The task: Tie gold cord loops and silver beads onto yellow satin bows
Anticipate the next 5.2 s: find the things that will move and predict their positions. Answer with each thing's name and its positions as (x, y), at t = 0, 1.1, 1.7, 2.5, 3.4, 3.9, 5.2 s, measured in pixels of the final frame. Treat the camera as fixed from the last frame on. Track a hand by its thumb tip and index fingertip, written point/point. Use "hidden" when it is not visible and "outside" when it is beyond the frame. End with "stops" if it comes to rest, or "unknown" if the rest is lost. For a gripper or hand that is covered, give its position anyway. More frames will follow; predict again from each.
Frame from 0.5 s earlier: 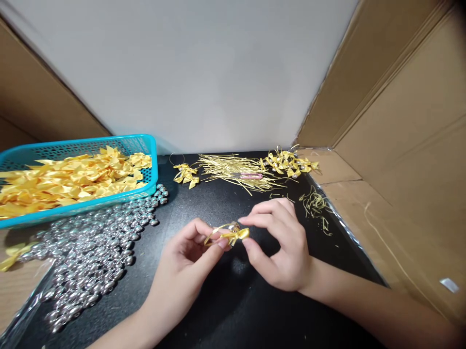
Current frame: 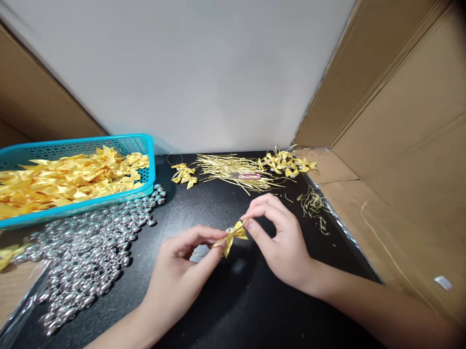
yellow satin bow with gold cord and silver bead: (233, 235) (227, 232) (237, 242) (231, 243) (221, 238) (224, 231) (226, 226)
left hand: (224, 244)/(229, 242) (217, 226)/(220, 235) (235, 244)/(240, 246) (225, 230)/(226, 244) (204, 217)/(190, 246) (219, 225)/(203, 238) (222, 229)/(194, 244)
right hand: (248, 221)/(244, 226) (246, 214)/(247, 217) (233, 232)/(237, 229) (234, 226)/(239, 222) (240, 226)/(248, 227) (239, 227)/(248, 229) (234, 241)/(231, 236)

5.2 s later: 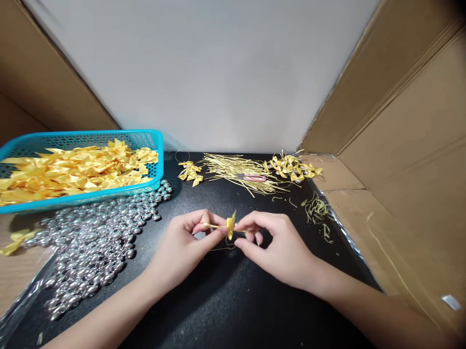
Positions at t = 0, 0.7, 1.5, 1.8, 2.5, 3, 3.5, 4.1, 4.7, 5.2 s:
yellow satin bow with gold cord and silver bead: (231, 226) (222, 231) (231, 234) (226, 225) (226, 225) (228, 232) (233, 235) (227, 230) (230, 228) (222, 221)
left hand: (227, 228)/(199, 241) (221, 222)/(202, 233) (231, 233)/(208, 238) (226, 225)/(211, 228) (216, 234)/(222, 227) (232, 235)/(232, 233) (234, 237)/(237, 236) (226, 229)/(225, 234) (225, 232)/(226, 235) (221, 222)/(215, 228)
right hand: (238, 241)/(235, 237) (238, 229)/(246, 243) (241, 222)/(257, 221) (238, 236)/(241, 228) (237, 245)/(235, 253) (239, 242)/(244, 238) (237, 240)/(243, 254) (251, 238)/(260, 255) (232, 240)/(235, 227) (236, 228)/(233, 233)

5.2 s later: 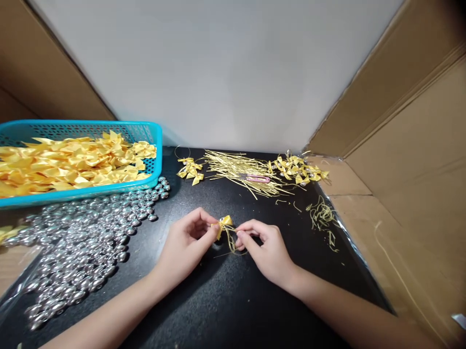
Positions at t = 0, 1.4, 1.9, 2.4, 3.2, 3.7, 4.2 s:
yellow satin bow with gold cord and silver bead: (224, 225) (223, 235) (227, 262) (219, 253) (231, 260) (226, 253) (228, 254)
left hand: (222, 226)/(215, 233) (212, 224)/(210, 239) (234, 255)/(219, 267) (230, 238)/(215, 253) (232, 247)/(210, 266) (207, 212)/(181, 235) (227, 256)/(244, 257)
right hand: (238, 233)/(235, 238) (244, 237)/(239, 245) (242, 244)/(239, 250) (240, 248)/(237, 257) (238, 255)/(235, 268) stops

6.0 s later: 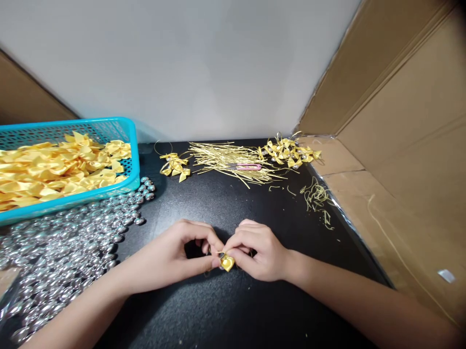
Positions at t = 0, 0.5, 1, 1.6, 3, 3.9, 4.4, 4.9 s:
yellow satin bow with gold cord and silver bead: (224, 261) (219, 267) (219, 247) (219, 255) (221, 252) (213, 233) (217, 236) (219, 238)
left hand: (222, 263)/(223, 266) (222, 255)/(218, 270) (219, 237)/(215, 251) (227, 257)/(219, 264) (224, 251)/(216, 260) (214, 233)/(207, 241) (216, 237)/(212, 244) (215, 241)/(215, 249)
right hand: (228, 249)/(227, 259) (230, 249)/(229, 259) (235, 246)/(231, 258) (231, 250)/(233, 261) (226, 249)/(227, 252) (249, 204)/(258, 225) (247, 210)/(256, 233) (227, 228)/(225, 228)

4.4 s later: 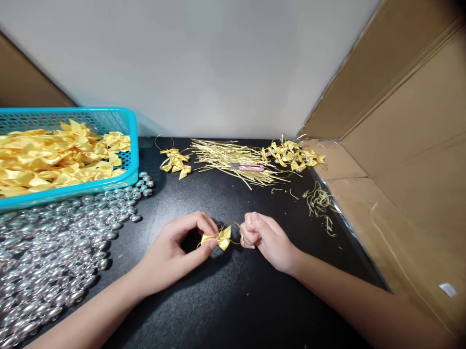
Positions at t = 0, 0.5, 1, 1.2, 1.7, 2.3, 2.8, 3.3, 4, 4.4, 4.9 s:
yellow satin bow with gold cord and silver bead: (218, 238) (219, 241) (221, 245) (219, 245) (217, 246) (223, 255) (223, 254) (220, 252) (218, 250) (219, 239) (221, 232)
left hand: (216, 239)/(211, 246) (215, 244)/(216, 252) (219, 246)/(220, 243) (217, 247)/(227, 246) (217, 248)/(229, 244) (224, 250)/(227, 259) (220, 246)/(223, 257) (223, 252)/(229, 255) (221, 245)/(222, 256) (213, 242)/(218, 252) (229, 245)/(224, 250)
right hand: (251, 212)/(258, 236) (229, 230)/(226, 230) (227, 240)/(226, 241) (230, 245)/(225, 239) (238, 270)/(236, 233) (228, 255)/(232, 246) (230, 239)/(234, 239) (232, 235)/(237, 234) (233, 234)/(239, 235) (235, 234)/(240, 234) (234, 240)/(231, 246)

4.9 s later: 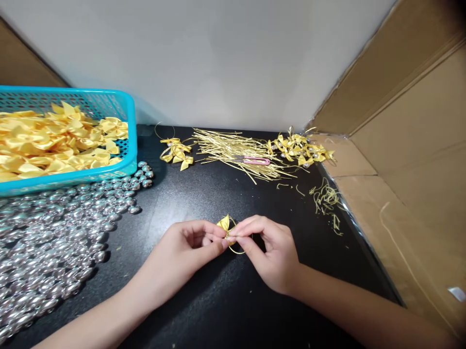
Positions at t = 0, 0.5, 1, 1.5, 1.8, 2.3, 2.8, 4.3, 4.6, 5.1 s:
yellow satin bow with gold cord and silver bead: (225, 228) (230, 226) (234, 226) (236, 228) (236, 228) (237, 229) (237, 230) (231, 216) (226, 215) (226, 218)
left hand: (233, 242)/(227, 246) (234, 243)/(230, 240) (239, 243)/(234, 238) (238, 242)/(236, 239) (238, 241)/(235, 238) (239, 253)/(239, 245) (240, 253)/(240, 250) (230, 231)/(233, 233) (228, 234)/(227, 230) (227, 235)/(224, 234)
right hand: (239, 237)/(236, 243) (237, 241)/(234, 249) (240, 236)/(240, 239) (243, 233)/(243, 237) (243, 233)/(241, 237) (237, 241)/(234, 254) (238, 244)/(227, 256) (236, 230)/(232, 234) (239, 221)/(238, 230) (233, 223)/(228, 226)

